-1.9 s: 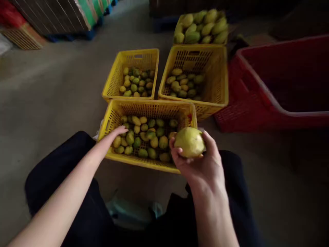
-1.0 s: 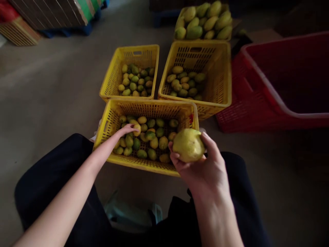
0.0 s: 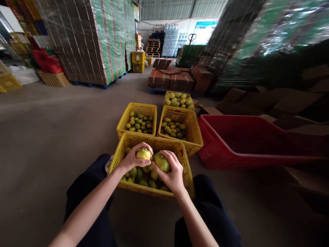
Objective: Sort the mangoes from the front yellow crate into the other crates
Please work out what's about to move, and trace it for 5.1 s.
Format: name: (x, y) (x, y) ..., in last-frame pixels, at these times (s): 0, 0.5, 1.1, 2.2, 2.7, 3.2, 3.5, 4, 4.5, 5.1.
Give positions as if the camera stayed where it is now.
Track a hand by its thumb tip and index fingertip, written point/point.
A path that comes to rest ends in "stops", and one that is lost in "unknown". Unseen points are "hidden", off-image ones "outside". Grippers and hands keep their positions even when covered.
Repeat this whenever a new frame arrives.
large yellow-green mango: (162, 162) (159, 163) (157, 163) (158, 161) (156, 162) (156, 165) (157, 165) (154, 166) stops
small yellow mango: (144, 154) (136, 158) (138, 158) (139, 156) (138, 153) (140, 157) (138, 155) (138, 155) (137, 156) (134, 155)
left hand: (151, 163)/(149, 152) (138, 148)/(142, 151) (136, 149)/(143, 154) (136, 149)/(142, 150) (136, 145)/(140, 143) (137, 151)/(143, 150) (137, 146)/(140, 149) (137, 146)/(139, 147) (134, 148)/(139, 147) (132, 151)/(136, 147)
right hand: (153, 163)/(157, 151) (159, 152)/(159, 152) (159, 154)/(153, 158) (162, 153)/(157, 155) (158, 152)/(156, 151) (158, 157)/(156, 157) (160, 155)/(158, 157) (157, 155)/(155, 157) (153, 156)/(150, 158) (156, 158)/(152, 159)

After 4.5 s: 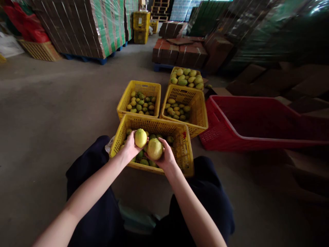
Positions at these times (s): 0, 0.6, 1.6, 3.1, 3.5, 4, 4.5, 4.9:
large yellow-green mango: (155, 149) (156, 148) (162, 148) (157, 144) (155, 144) (160, 141) (157, 144) (160, 142)
small yellow mango: (140, 138) (137, 137) (147, 145) hidden (145, 139) (145, 136) (142, 139) (139, 135)
left hand: (137, 130)/(142, 129) (135, 133)/(139, 129) (141, 133)/(150, 139) unknown
right hand: (157, 138)/(155, 140) (160, 140)/(156, 142) (173, 141)/(161, 139) (161, 137)/(152, 142) (159, 136)/(151, 141) (153, 143)/(162, 134) (155, 143)/(159, 137) (167, 133)/(160, 135)

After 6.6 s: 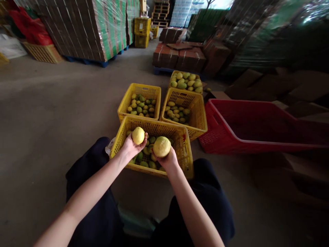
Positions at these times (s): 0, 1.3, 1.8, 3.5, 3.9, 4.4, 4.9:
large yellow-green mango: (161, 147) (156, 149) (160, 145) (180, 117) hidden hidden hidden
small yellow mango: (138, 136) (142, 142) (143, 141) hidden hidden hidden hidden
left hand: (135, 132)/(142, 130) (138, 134)/(143, 135) (140, 135)/(145, 137) (137, 151)/(135, 146) (136, 153)/(135, 148) (137, 161)/(136, 158) unknown
right hand: (164, 142)/(161, 140) (163, 140)/(157, 139) (163, 138)/(156, 139) (183, 122)/(180, 123) (164, 141)/(162, 140) (171, 136)/(170, 133) (196, 133)/(197, 132)

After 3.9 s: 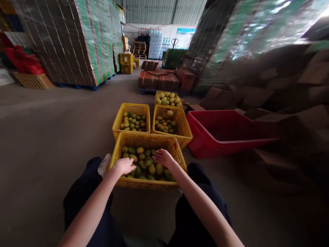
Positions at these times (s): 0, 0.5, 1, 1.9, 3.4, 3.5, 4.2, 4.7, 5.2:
elongated green mango: hidden hidden (180, 162) (171, 152) (160, 156) (159, 155) (154, 150) (155, 146) (149, 155)
plump yellow mango: hidden hidden hidden hidden (148, 151) (148, 153) (140, 147) (140, 152) (137, 153)
left hand: (134, 166)/(132, 162) (135, 176)/(133, 173) unknown
right hand: (158, 151)/(156, 150) (163, 145)/(162, 142) (182, 139)/(182, 138) (175, 142)/(170, 145) (160, 144)/(157, 148) unknown

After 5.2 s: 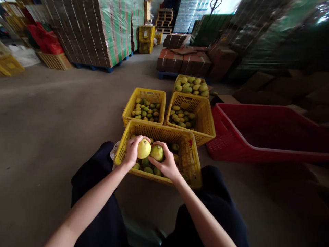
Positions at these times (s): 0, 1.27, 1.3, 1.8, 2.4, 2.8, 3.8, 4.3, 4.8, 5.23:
elongated green mango: (157, 152) (157, 154) (158, 154) (157, 156) (163, 150) (163, 152) outside (146, 201) (157, 173) (163, 157)
plump yellow mango: (143, 149) (143, 150) (143, 150) (143, 151) (146, 148) (143, 147) (140, 144) (139, 143) (141, 146) (144, 149)
left hand: (142, 136)/(148, 141) (138, 137)/(143, 144) (138, 138)/(143, 144) (138, 142)/(143, 144) (141, 138)/(143, 139) (138, 137)/(144, 137) (135, 135)/(137, 135) (134, 135)/(137, 135) (136, 137)/(142, 137) (140, 139)/(143, 140)
right hand: (150, 158)/(153, 144) (157, 145)/(158, 144) (157, 145)/(158, 144) (157, 147)/(158, 145) (164, 141)/(163, 141) (166, 143)/(159, 145) (66, 233)/(73, 215) (142, 218)/(137, 205) unknown

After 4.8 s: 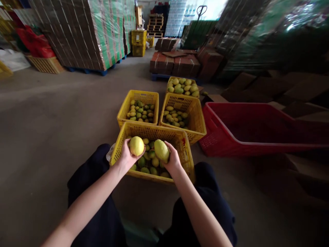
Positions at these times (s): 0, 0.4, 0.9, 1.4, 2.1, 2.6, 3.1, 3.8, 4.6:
elongated green mango: (152, 171) (158, 155) (157, 152) (155, 152) (153, 152) (153, 148) (152, 150) (156, 154) (161, 152)
plump yellow mango: (136, 146) (140, 149) (142, 148) (143, 148) (138, 152) (137, 147) (139, 147) (142, 147) (146, 146)
left hand: (132, 138)/(137, 138) (135, 140)/(138, 140) (137, 140)/(143, 141) (138, 138)/(145, 142) (135, 137)/(141, 141) (134, 139)/(137, 139) unknown

